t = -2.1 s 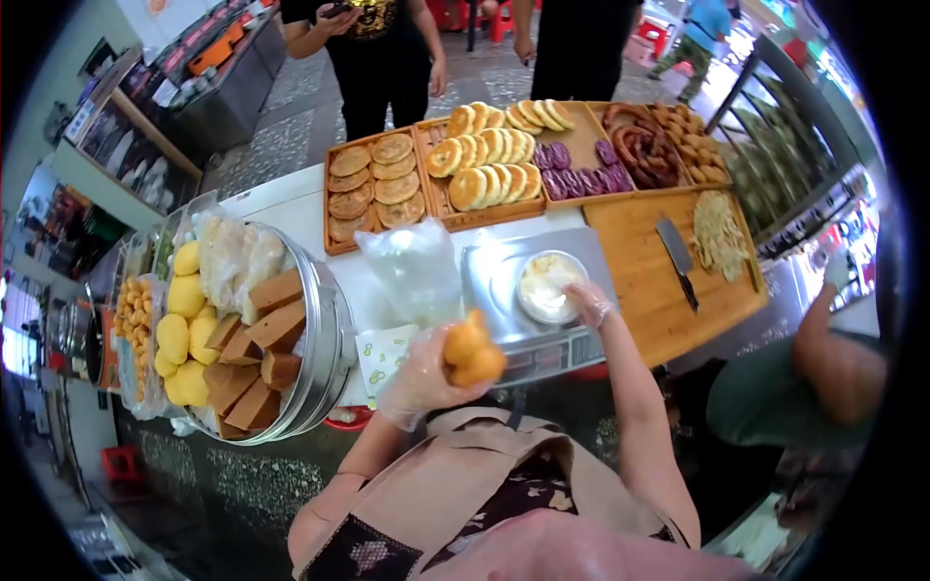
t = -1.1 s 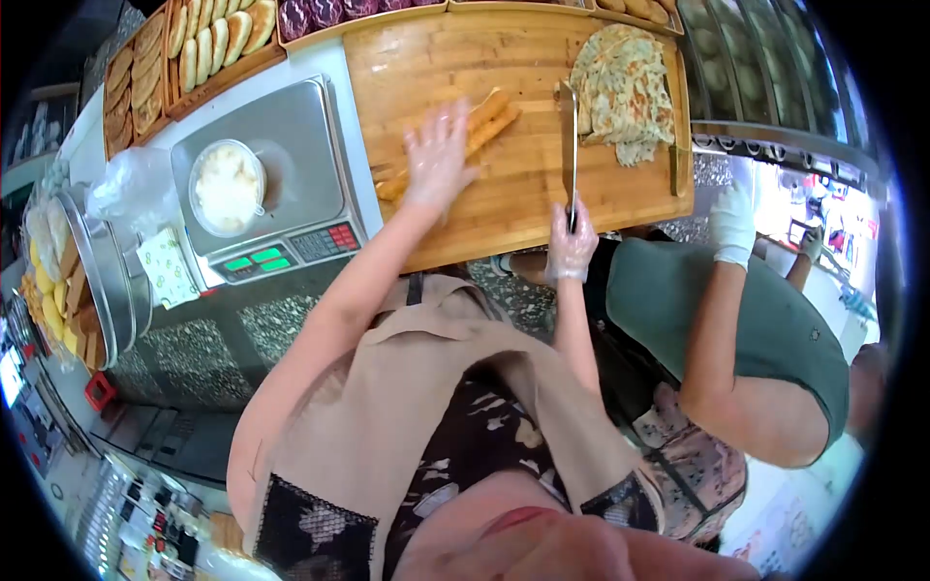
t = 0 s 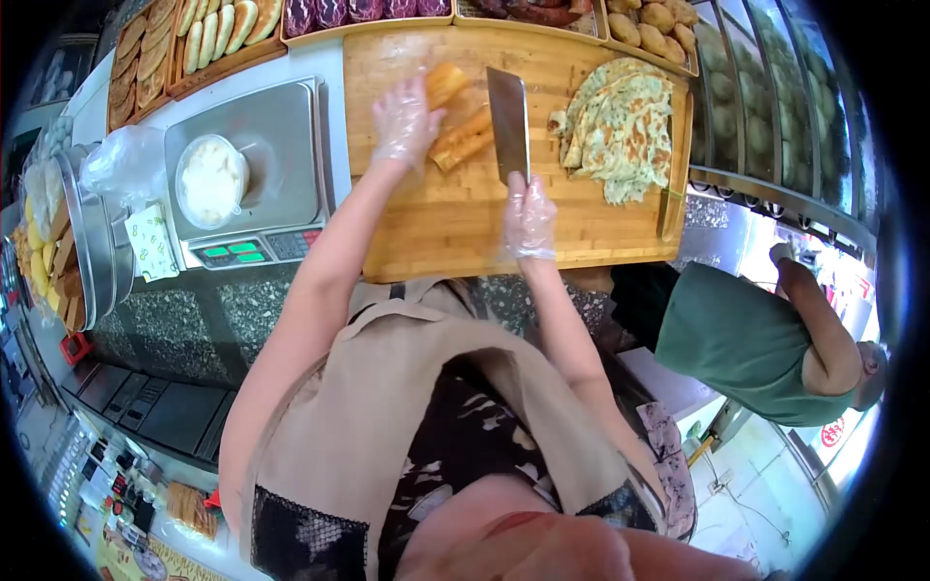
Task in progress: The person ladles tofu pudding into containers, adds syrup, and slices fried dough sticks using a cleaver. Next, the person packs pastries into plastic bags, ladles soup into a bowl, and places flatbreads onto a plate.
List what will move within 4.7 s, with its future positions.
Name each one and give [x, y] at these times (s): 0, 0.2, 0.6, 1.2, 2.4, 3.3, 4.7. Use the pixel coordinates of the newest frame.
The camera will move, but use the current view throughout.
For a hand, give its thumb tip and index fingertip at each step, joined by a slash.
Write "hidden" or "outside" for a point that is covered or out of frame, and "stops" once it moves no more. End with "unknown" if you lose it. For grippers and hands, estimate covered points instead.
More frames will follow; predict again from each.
fried dough stick: [448, 116] [456, 124] [462, 121] [445, 125] [377, 144] [172, 242] [358, 240]
cleaver with black handle: [509, 125] [496, 123] [462, 117] [472, 182] [492, 193] stops
small clear plastic bag: hidden hidden hidden hidden [96, 187] [173, 215] [361, 244]
left hand: [439, 118]/[416, 78] [469, 142]/[434, 86] [460, 159]/[431, 101] [406, 151]/[374, 116] [62, 164]/[71, 162] [167, 224]/[211, 216] [329, 200]/[329, 190]
right hand: [509, 177]/[514, 186] [514, 172]/[524, 179] [483, 155]/[499, 164] [509, 211]/[517, 209] [382, 115]/[417, 78] [163, 267]/[136, 238] [382, 261]/[395, 214]

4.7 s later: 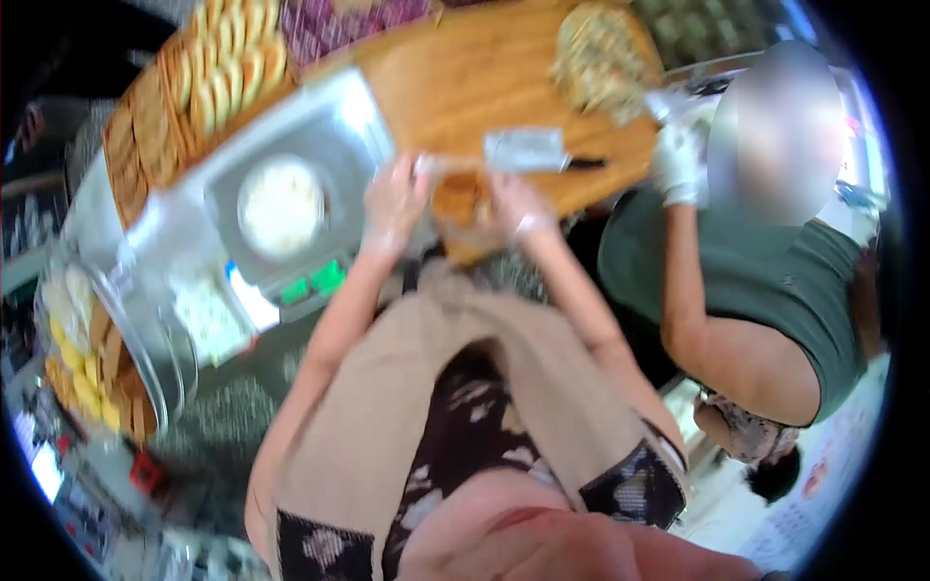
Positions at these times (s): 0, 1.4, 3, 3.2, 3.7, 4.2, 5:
fried dough stick: [459, 199] [497, 232] [433, 229] [364, 253] [294, 227] hidden hidden
small clear plastic bag: [462, 203] [494, 220] [444, 222] [392, 239] [320, 200] hidden hidden
clear plastic carrier bag: hidden hidden hidden hidden [141, 260] [107, 272] [133, 273]
left hand: [423, 171]/[417, 165] [461, 197]/[473, 196] [388, 334]/[399, 296] [294, 337]/[300, 323] [145, 242]/[131, 246] [60, 278]/[69, 273] [87, 276]/[83, 271]
right hand: [483, 215]/[480, 169] [581, 206]/[558, 194] [457, 210]/[463, 209] [412, 199]/[403, 196] [327, 148]/[329, 133] [334, 132]/[336, 70] [256, 140]/[281, 112]

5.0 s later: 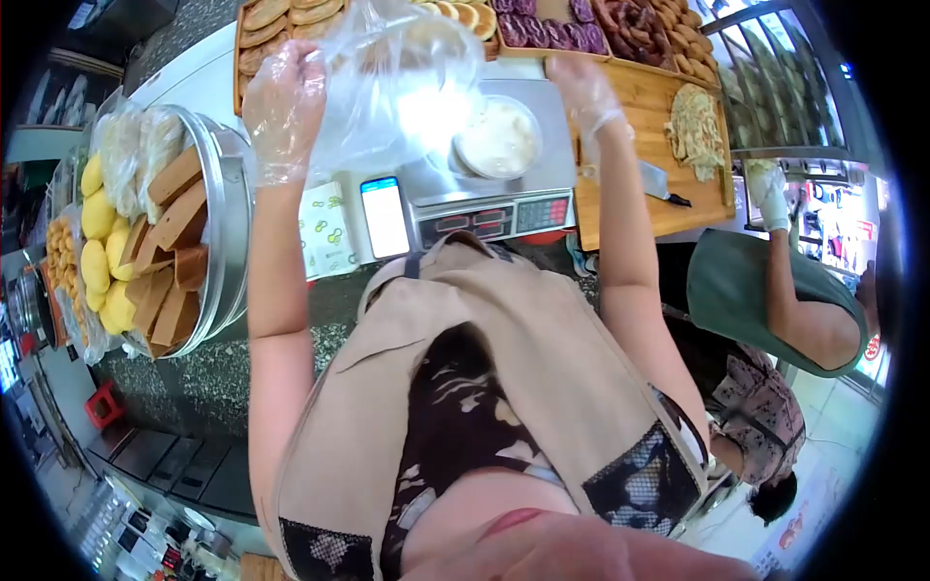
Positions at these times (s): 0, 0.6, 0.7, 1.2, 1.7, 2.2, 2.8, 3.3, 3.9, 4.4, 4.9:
fried dough stick: hidden [626, 145] [626, 145] [626, 145] [626, 145] [626, 145] [626, 145] [614, 141] [552, 151] [549, 130] hidden
round tub of tofu pudding: [497, 138] [512, 140] [529, 144] [584, 172] [549, 153] [519, 143] [541, 140] [539, 134] [539, 134] [539, 134] hidden
small clear plastic bag: hidden [626, 141] [626, 141] [626, 141] [626, 141] [626, 141] [626, 141] [615, 137] [554, 154] [553, 135] hidden
clear plastic carrier bag: [395, 90] [389, 107] [398, 102] [482, 120] [541, 131] [510, 146] [531, 143] [572, 140] [549, 133] [531, 142] [563, 149]
left hand: [312, 55]/[306, 49] [428, 22]/[409, 27] [445, 18]/[424, 22] [539, 52]/[514, 50] [534, 154]/[499, 146] [465, 121]/[492, 138] [528, 121]/[523, 120] [557, 136]/[557, 133] [507, 132]/[507, 139] [499, 116]/[502, 115] [588, 136]/[586, 135]
right hand: [541, 72]/[547, 66] [547, 147]/[552, 157] [565, 149]/[569, 159] [630, 180]/[633, 192] [581, 175]/[585, 184] [552, 159]/[553, 168] [556, 147]/[560, 158] [621, 132]/[628, 127] [596, 142]/[582, 137] [592, 143]/[601, 133] [510, 127]/[516, 88]

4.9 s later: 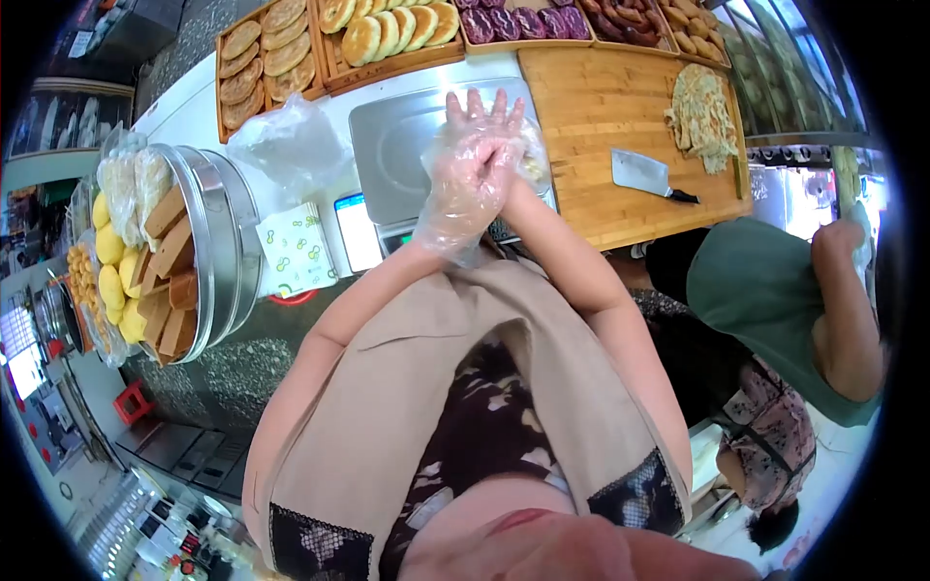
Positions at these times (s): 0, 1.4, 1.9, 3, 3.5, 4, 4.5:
fried dough stick: hidden [459, 144] hidden [483, 136] stops
small clear plastic bag: hidden [459, 143] hidden [490, 139] stops
clear plastic carrier bag: [516, 157] [480, 138] [255, 214] [481, 130] stops
fried dough stick: hidden hidden hidden [228, 245] [635, 183] [625, 178] [632, 168]
left hand: [506, 150]/[508, 147] [161, 250]/[156, 243] [79, 317]/[76, 314] [68, 286]/[47, 236] [589, 186]/[572, 176] [589, 177]/[566, 160] [604, 190]/[598, 151]
right hand: [451, 140]/[455, 96] [525, 76]/[533, 83] [184, 223]/[178, 199] [617, 205]/[623, 198] [709, 195]/[726, 187] [674, 206]/[677, 201] [608, 256]/[609, 251]

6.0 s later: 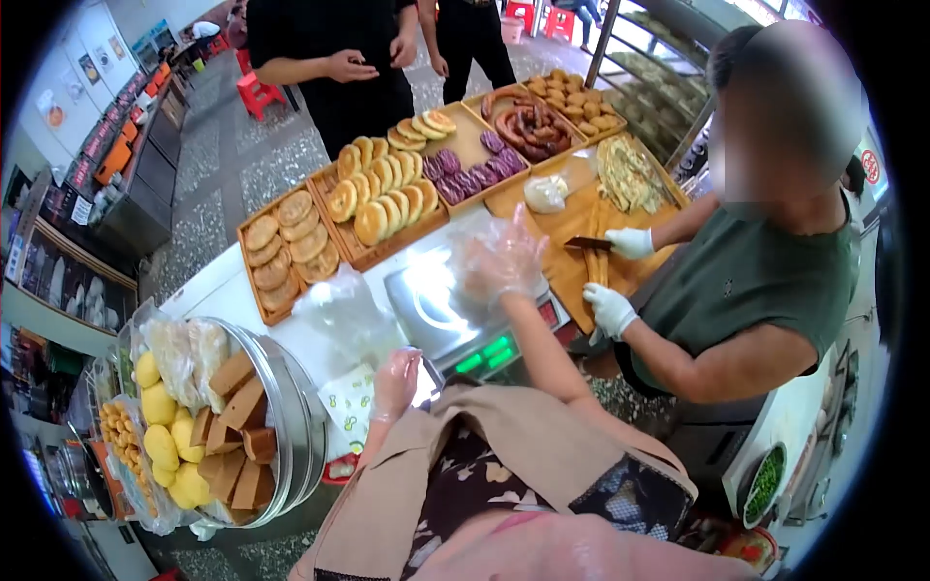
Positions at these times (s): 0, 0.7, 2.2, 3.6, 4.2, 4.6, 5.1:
clear plastic carrier bag: [491, 264] [507, 157] [465, 143] hidden hidden hidden hidden
clear plastic carrier bag: hidden hidden hidden [329, 311] [312, 299] [266, 287] [402, 285]
left hand: [416, 359]/[417, 355] [400, 357]/[399, 353] [393, 352]/[393, 345] [348, 320]/[335, 318] [251, 265]/[258, 272] [206, 225]/[212, 228] [331, 303]/[340, 292]
right hand: [481, 243]/[520, 207] [519, 45]/[509, 73] [457, 132]/[465, 122] [455, 352]/[456, 350] [454, 344]/[455, 337] [305, 276]/[296, 234] [444, 281]/[422, 280]

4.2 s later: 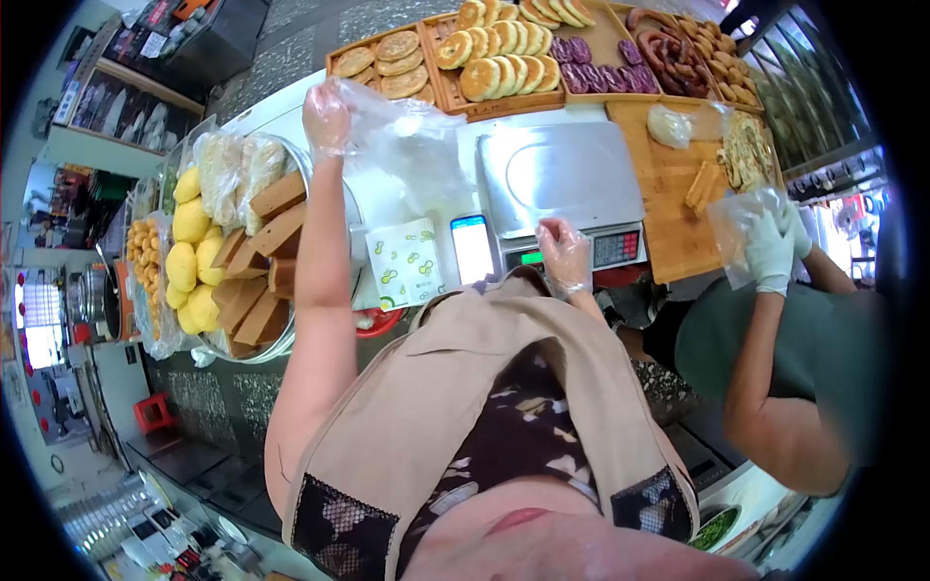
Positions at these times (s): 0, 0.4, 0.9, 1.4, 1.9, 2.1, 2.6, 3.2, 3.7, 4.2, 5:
clear plastic carrier bag: [395, 131] [347, 95] [508, 143] [551, 163] [590, 185] [600, 174] [592, 191] stops
white bun in a clear bag: [671, 126] [671, 126] [671, 126] [671, 126] [671, 126] [671, 126] [671, 129] [642, 106] [550, 159] [534, 171] [632, 119]
left hand: [334, 79]/[341, 89] [291, 14]/[297, 22] [419, 136]/[433, 128] [500, 140]/[514, 116] [537, 163]/[538, 156] [553, 153]/[551, 148] [564, 128]/[562, 120] [615, 60]/[586, 42] [561, 131]/[573, 124] [510, 135]/[517, 127] [590, 218]/[577, 174]
right hand: [537, 231]/[540, 224] [399, 97]/[404, 45] [559, 156]/[535, 146] [602, 195]/[601, 161] [656, 141]/[658, 141] [670, 127]/[681, 141] [713, 96]/[712, 103] [727, 29]/[707, 25] [576, 127]/[572, 103] [571, 144]/[561, 143] [645, 124]/[658, 109]

